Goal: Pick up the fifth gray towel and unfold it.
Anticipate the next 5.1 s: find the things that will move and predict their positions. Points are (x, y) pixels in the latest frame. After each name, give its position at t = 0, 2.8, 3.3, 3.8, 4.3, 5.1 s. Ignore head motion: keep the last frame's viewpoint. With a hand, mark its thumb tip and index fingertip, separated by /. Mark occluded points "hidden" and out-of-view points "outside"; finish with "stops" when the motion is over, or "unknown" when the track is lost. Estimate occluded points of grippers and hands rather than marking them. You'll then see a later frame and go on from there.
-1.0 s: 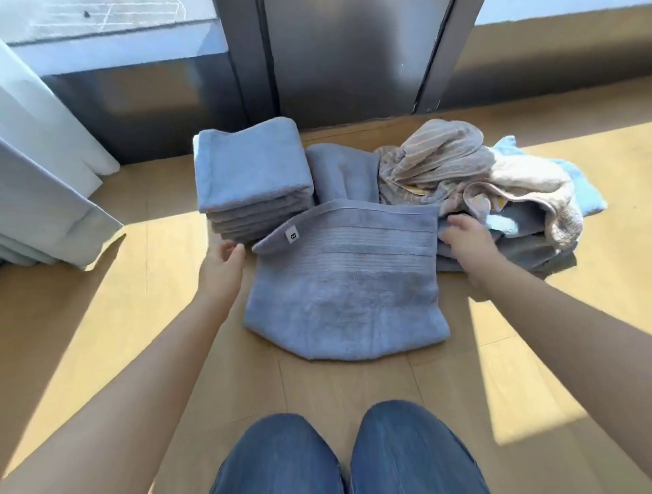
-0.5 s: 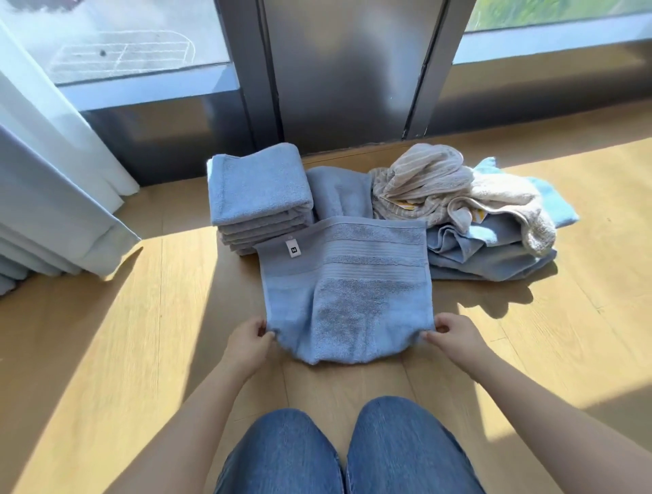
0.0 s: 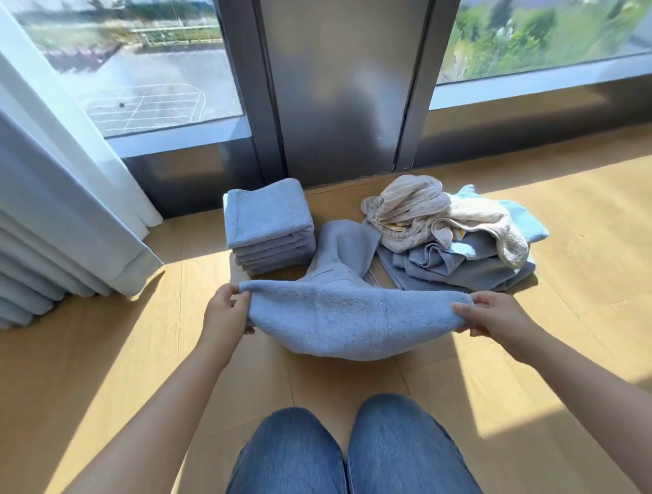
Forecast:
gray-blue terry towel: (351, 314) (343, 192) (371, 194) (353, 203) (248, 276) (256, 298)
beige striped towel: hidden (345, 335) (345, 335) (345, 335) (345, 335) (328, 276)
right hand: (452, 311)/(456, 312) (500, 78)/(500, 70) (544, 79)/(553, 53) (515, 92)/(520, 87) (494, 146)/(496, 151) (339, 289)/(334, 277)

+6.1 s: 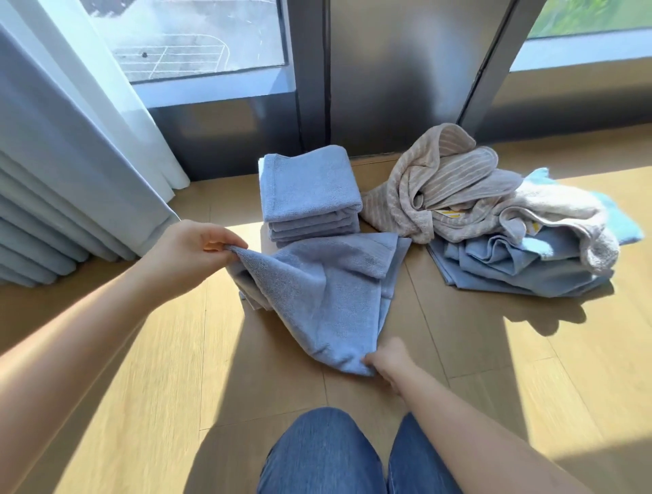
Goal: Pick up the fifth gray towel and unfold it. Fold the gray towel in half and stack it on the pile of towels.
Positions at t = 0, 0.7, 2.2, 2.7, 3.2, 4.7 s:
gray-blue terry towel: (326, 295) (375, 201) (383, 398) (388, 349) (403, 320) (463, 302)
left hand: (233, 252)/(250, 250) (119, 106)/(133, 96) (252, 431)/(244, 432) (235, 294)/(234, 289) (250, 304)/(237, 294) (271, 226)/(267, 221)
right hand: (365, 363)/(375, 358) outside (509, 417)/(528, 448) (547, 279)/(545, 275) (554, 296)/(556, 294) outside

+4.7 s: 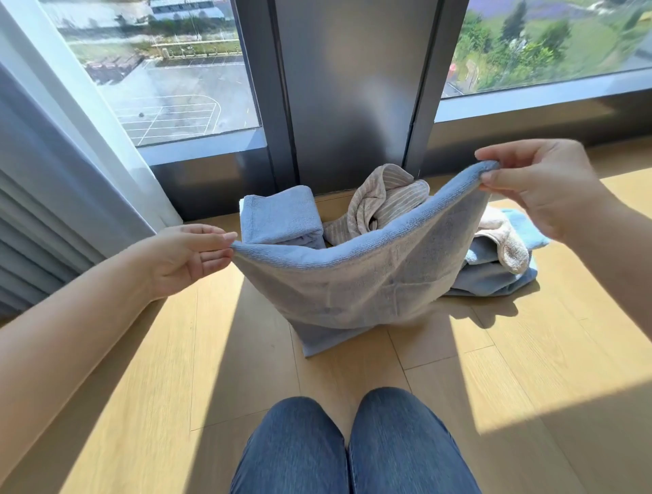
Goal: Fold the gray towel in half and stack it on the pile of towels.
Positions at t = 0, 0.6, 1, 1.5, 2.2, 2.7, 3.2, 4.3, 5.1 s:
gray-blue terry towel: (362, 280) (335, 248) (314, 253) (321, 322) (327, 342) (327, 335) (328, 339) (322, 340) (356, 316)
left hand: (236, 240)/(231, 236) (197, 197)/(182, 200) (193, 204)/(169, 207) (200, 360)/(196, 365) (242, 316)/(241, 314) (297, 325)/(290, 313) (276, 327)/(257, 309) (416, 347)/(417, 346) (379, 348)/(381, 303)
right hand: (474, 178)/(470, 156) (491, 170)/(487, 175) (453, 169)/(446, 179) (458, 309)/(449, 310) (400, 281)/(398, 284) (355, 308)/(356, 295) (362, 316)/(372, 293) (390, 310)/(390, 306) (401, 263)/(402, 262)

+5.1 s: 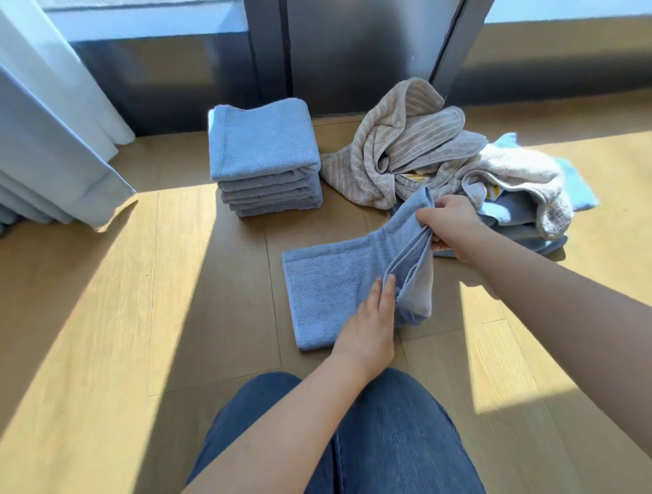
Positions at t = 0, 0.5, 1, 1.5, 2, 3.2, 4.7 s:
gray-blue terry towel: (357, 280) (344, 282) (317, 290) (326, 285) (331, 284) (332, 289) (318, 232)
left hand: (382, 323)/(390, 268) (358, 296)/(331, 268) (291, 331)/(295, 326) (295, 305)/(292, 298) (306, 287)/(307, 289) (301, 300)/(284, 269) (271, 235)/(259, 215)
right hand: (420, 218)/(424, 217) (345, 231)/(353, 227) (326, 273)/(326, 258) (355, 328)/(372, 288) (362, 322)/(378, 295) (350, 290)/(356, 260) (364, 222)/(366, 196)

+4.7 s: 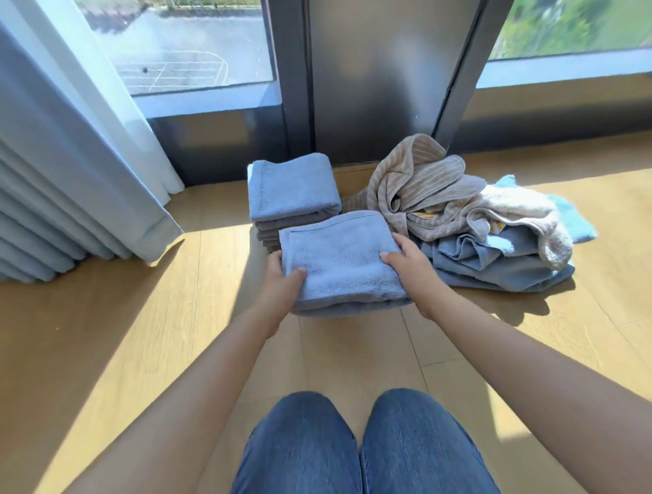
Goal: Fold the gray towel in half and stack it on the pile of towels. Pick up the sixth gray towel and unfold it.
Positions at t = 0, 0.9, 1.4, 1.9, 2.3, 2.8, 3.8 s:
gray-blue terry towel: (341, 261) (289, 176) stops
gray-blue terry towel: (484, 257) (484, 257) (484, 257) (484, 257) (484, 257) (474, 254) (382, 265)
left hand: (303, 264)/(291, 247) (254, 187)/(247, 180) (242, 177)/(239, 169) (359, 170)/(358, 157) (395, 199)/(390, 188) (406, 227)/(399, 217) (298, 209)/(315, 218)
right hand: (380, 252)/(381, 231) (324, 169)/(327, 154) (367, 160)/(362, 161) (471, 170)/(468, 159) (504, 226)/(502, 217) (501, 245)/(498, 245) (418, 185)/(408, 190)

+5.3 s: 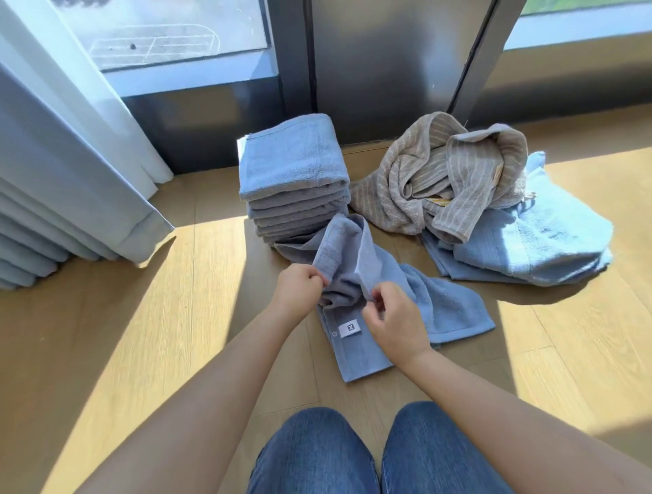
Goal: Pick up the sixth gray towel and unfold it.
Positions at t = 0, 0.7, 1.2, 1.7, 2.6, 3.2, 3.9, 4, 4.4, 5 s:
gray-blue terry towel: (372, 295) (373, 300) (352, 312) (404, 335) (319, 234) (320, 215) (345, 188) (346, 190) (347, 213) (369, 232)
left hand: (315, 279)/(329, 283) (322, 291)/(318, 297) (378, 361)/(387, 345) (331, 410)/(354, 400) (152, 165)/(172, 170) (118, 132)/(146, 143) (120, 86)/(153, 61) (110, 97)/(149, 98) (118, 101)/(143, 110) (150, 251)/(170, 249)
right hand: (370, 302)/(371, 304) (351, 308)/(347, 313) (345, 305)/(350, 279) (409, 262)/(399, 248) (513, 133)/(508, 127) (507, 146)/(500, 145) (584, 59)/(574, 48) (588, 66)/(579, 57) (582, 86)/(569, 70) (589, 218)/(619, 215)

